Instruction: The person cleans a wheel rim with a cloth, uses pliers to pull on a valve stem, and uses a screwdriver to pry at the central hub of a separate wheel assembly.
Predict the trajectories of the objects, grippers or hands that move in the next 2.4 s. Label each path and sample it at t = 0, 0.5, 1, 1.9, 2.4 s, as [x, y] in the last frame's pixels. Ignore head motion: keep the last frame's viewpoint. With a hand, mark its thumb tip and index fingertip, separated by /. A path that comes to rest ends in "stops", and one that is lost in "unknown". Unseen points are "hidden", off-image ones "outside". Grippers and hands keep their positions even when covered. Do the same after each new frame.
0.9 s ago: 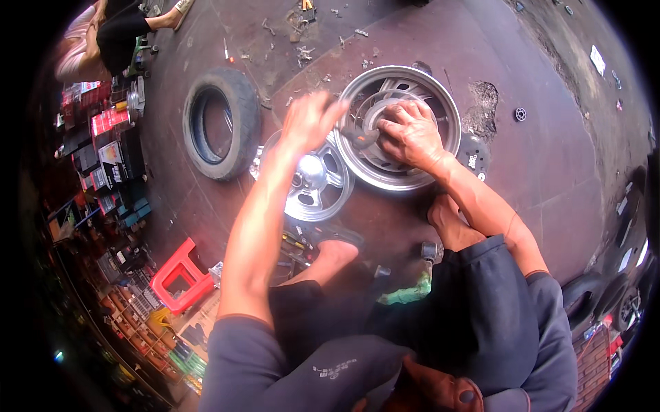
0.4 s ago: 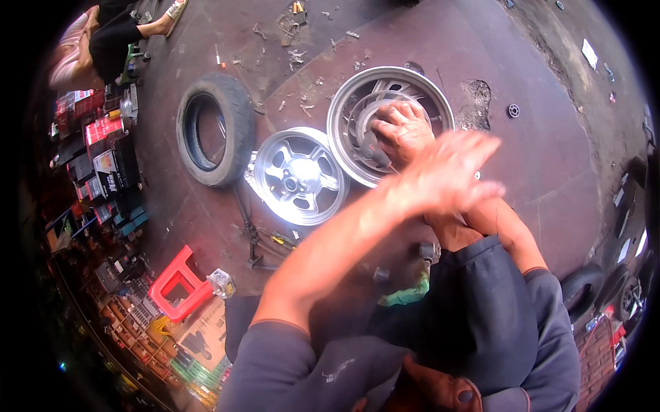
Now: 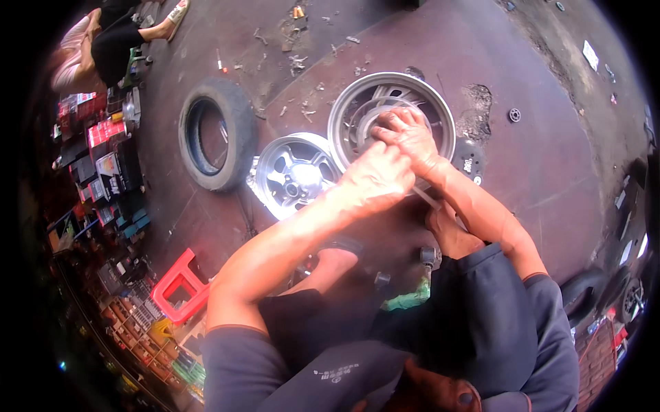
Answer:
metal T-handle wrench with dark grip: [412, 186] [390, 93] [336, 113] [341, 141] [377, 168]
left hand: [400, 181]/[400, 172] [390, 100]/[372, 89] [341, 143]/[356, 115] [344, 147]/[334, 132] [368, 142]/[358, 125]
right hand: [385, 141]/[375, 126] [380, 144]/[378, 125] [379, 145]/[372, 128] [365, 142]/[366, 131] [368, 140]/[364, 123]

